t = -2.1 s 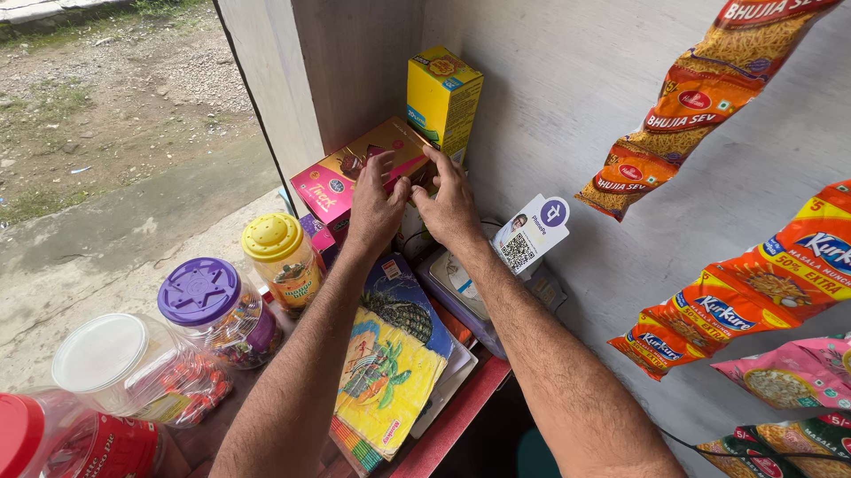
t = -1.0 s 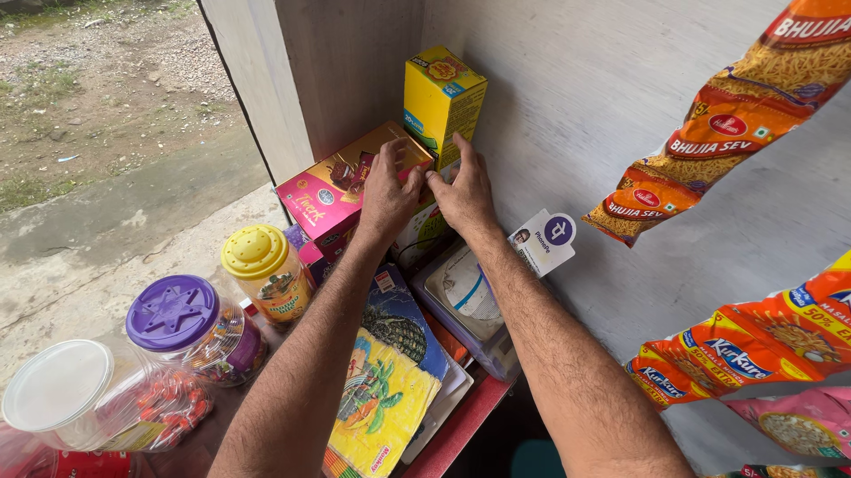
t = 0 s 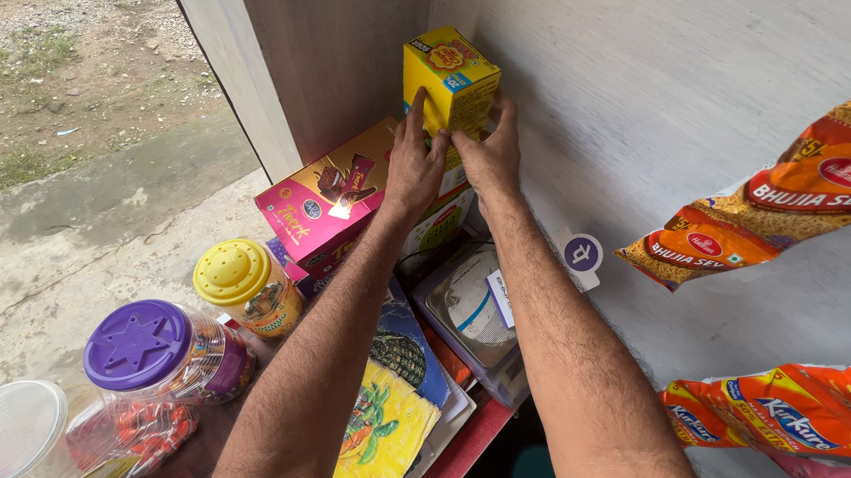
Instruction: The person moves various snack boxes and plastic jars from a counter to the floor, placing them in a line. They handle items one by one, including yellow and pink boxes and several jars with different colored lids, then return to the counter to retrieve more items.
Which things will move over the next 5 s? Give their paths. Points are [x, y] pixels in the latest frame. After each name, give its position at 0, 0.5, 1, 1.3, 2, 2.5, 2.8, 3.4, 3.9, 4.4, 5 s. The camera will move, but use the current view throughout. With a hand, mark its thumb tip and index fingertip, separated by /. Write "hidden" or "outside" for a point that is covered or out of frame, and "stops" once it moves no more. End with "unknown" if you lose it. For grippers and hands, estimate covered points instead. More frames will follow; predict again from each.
yellow Chupa Chups box: [449, 96] [429, 66] [427, 110] [419, 224] outside outside hidden hidden hidden hidden hidden
left hand: [443, 132]/[418, 92] [450, 99]/[405, 88] [429, 105]/[382, 99] [374, 155]/[364, 130] outside/[45, 353] unknown
right hand: [453, 131]/[494, 93] [457, 126]/[465, 78] [451, 169]/[445, 115] [438, 208]/[490, 180] outside/[198, 428] outside unknown

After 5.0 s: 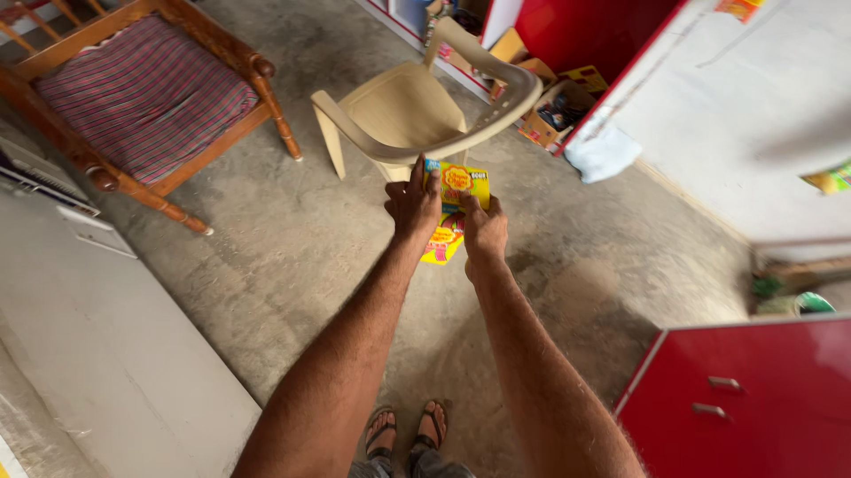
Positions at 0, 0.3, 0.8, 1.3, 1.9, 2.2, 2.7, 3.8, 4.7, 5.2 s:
yellow Chupa Chups box: [453, 210] [450, 194] [456, 191] [445, 175] [415, 236] stops
left hand: [440, 177]/[422, 158] [435, 180]/[420, 162] [443, 181]/[437, 163] [443, 182]/[429, 161] [454, 172]/[450, 153] [488, 158]/[485, 134] [680, 226]/[695, 188] outside unknown
right hand: [469, 196]/[470, 199] [457, 179]/[468, 177] [460, 180]/[475, 176] [446, 185]/[468, 169] [464, 165]/[484, 143] [502, 155]/[526, 128] [697, 253]/[762, 213] outside unknown

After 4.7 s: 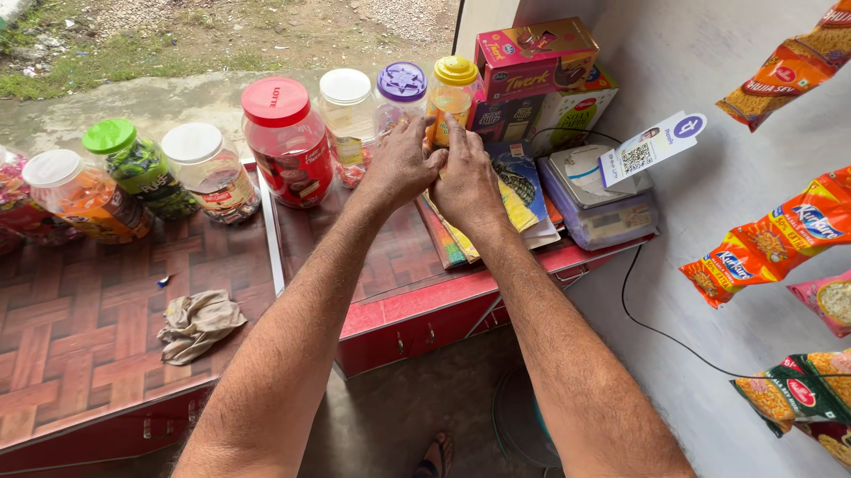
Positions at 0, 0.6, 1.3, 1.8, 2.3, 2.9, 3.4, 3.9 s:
pink and gold Twerk chocolate box: [535, 61] [535, 61] [542, 45] [543, 40] [549, 25] [471, 1] [203, 86] outside
left hand: [444, 153]/[429, 116] [523, 91]/[506, 56] [518, 44]/[499, 14] [517, 34]/[494, 23] [531, 24]/[513, 18] [460, 13]/[438, 2] [145, 113]/[144, 111] outside
right hand: [436, 160]/[453, 113] [512, 101]/[529, 65] [508, 65]/[545, 66] [513, 60]/[546, 66] [540, 35]/[566, 45] [486, 25]/[511, 22] [238, 104]/[255, 76] outside

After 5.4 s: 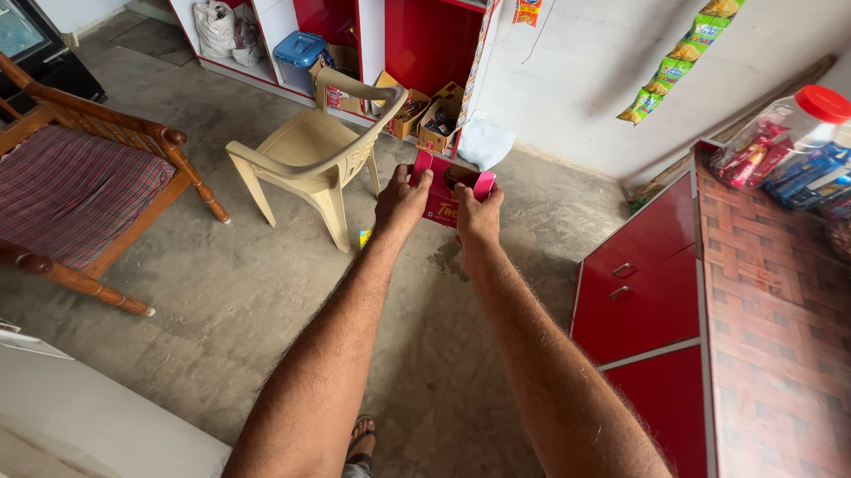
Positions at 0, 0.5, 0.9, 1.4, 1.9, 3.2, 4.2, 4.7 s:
pink and gold Twerk chocolate box: [449, 190] [426, 176] [430, 178] [423, 186] [417, 193] hidden [424, 216] hidden
left hand: [429, 171]/[416, 169] [420, 182]/[408, 172] [422, 194]/[411, 184] [414, 205]/[406, 196] [412, 213]/[406, 204] [419, 179]/[413, 161] [570, 248]/[591, 216] outside
right hand: [460, 185]/[484, 184] [441, 192]/[465, 190] [434, 194]/[456, 188] [426, 199]/[442, 189] [415, 207]/[435, 194] [421, 170]/[429, 141] [572, 253]/[617, 227] outside

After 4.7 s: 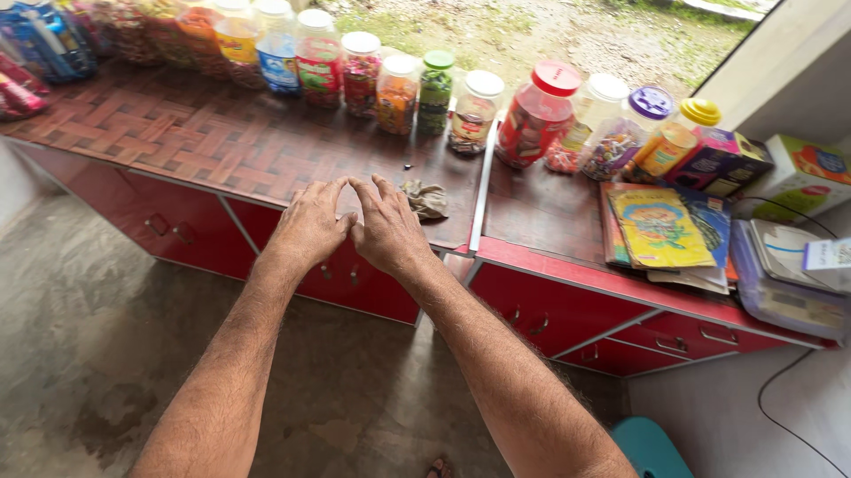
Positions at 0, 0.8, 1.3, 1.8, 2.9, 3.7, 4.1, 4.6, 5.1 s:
stack of notebooks with yellow cover on top: [662, 232] [662, 232] [677, 226] [648, 230] [660, 237] [656, 249] [653, 252] [656, 257] [653, 263]
left hand: [355, 219]/[342, 178] [666, 202]/[677, 174] [674, 216]/[662, 194] [643, 212]/[605, 195] [663, 210]/[628, 211] [665, 192]/[637, 182] [658, 197]/[639, 184] [656, 198]/[639, 188] [659, 201]/[648, 192]
right hand: [357, 225]/[354, 176] [666, 205]/[693, 173] [682, 218]/[699, 197] [652, 215]/[681, 203] [684, 218]/[720, 218] [668, 195]/[693, 191] [662, 197]/[683, 187] [669, 190]/[688, 192] [662, 194]/[678, 198]

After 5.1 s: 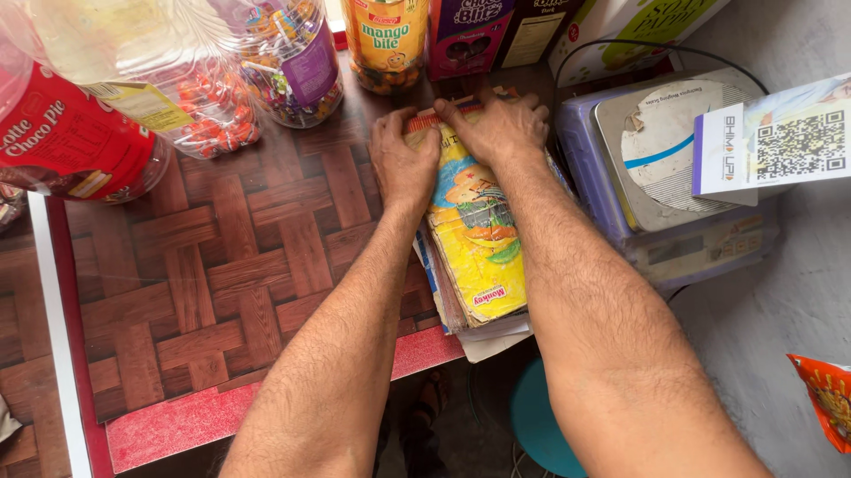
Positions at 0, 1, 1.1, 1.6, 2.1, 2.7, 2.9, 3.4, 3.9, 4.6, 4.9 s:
stack of notebooks with yellow cover on top: [479, 226] [510, 228] [510, 228] [510, 228] [510, 228] [510, 228] [510, 228] [510, 228] [510, 228] hidden hidden
green and white Rik Rak soan papdi box: [632, 29] [632, 29] [632, 29] outside outside outside outside outside hidden hidden hidden
left hand: [435, 129]/[411, 111] [516, 60]/[519, 19] [553, 25]/outside outside outside outside outside outside unknown
right hand: [434, 111]/[479, 87] [527, 71]/[538, 36] [559, 48]/[571, 11] outside outside outside outside outside unknown

